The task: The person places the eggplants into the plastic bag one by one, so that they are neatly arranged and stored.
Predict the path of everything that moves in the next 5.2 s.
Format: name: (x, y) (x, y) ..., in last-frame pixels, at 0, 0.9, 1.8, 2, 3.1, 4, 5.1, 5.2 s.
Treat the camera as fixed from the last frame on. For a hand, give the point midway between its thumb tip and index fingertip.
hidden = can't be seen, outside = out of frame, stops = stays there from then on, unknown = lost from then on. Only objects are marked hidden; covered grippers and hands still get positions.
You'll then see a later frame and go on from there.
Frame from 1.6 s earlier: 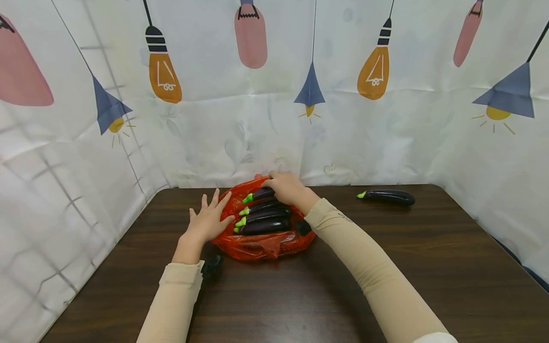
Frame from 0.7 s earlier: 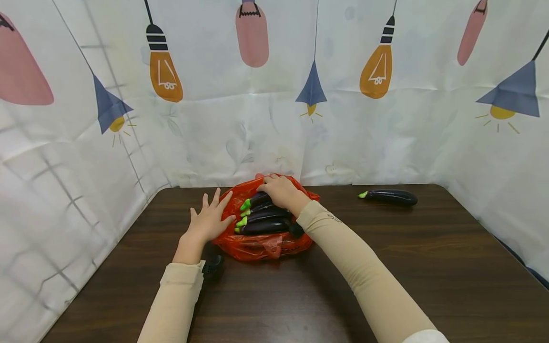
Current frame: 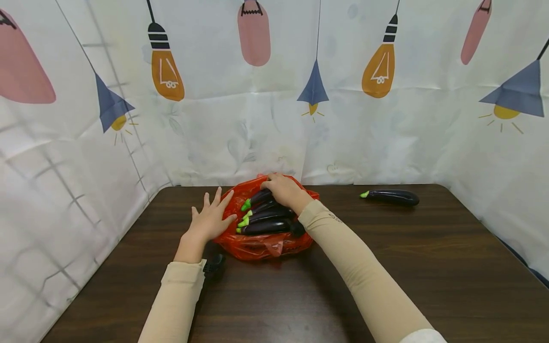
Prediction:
right hand: (256, 191) (259, 194) (261, 196) (261, 196) (270, 190) (304, 189) (362, 186) (365, 187)

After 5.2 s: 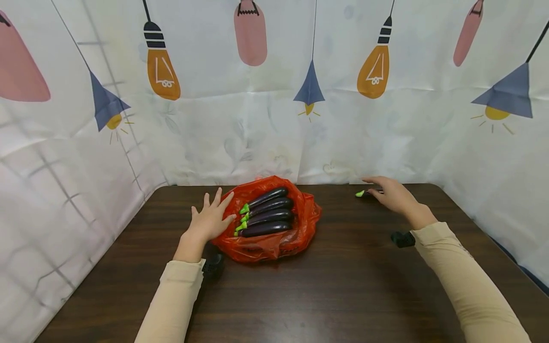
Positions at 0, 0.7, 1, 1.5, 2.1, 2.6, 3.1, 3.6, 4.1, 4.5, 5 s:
dark purple eggplant with green stem: (377, 191) (383, 191) (383, 191) (385, 194) (385, 193) (385, 194) (383, 193) (378, 194) (365, 191) (352, 192) (328, 193)
right hand: (360, 187) (370, 191) (373, 190) (378, 195) (379, 194) (379, 194) (378, 194) (372, 194) (361, 192) (347, 192) (322, 194)

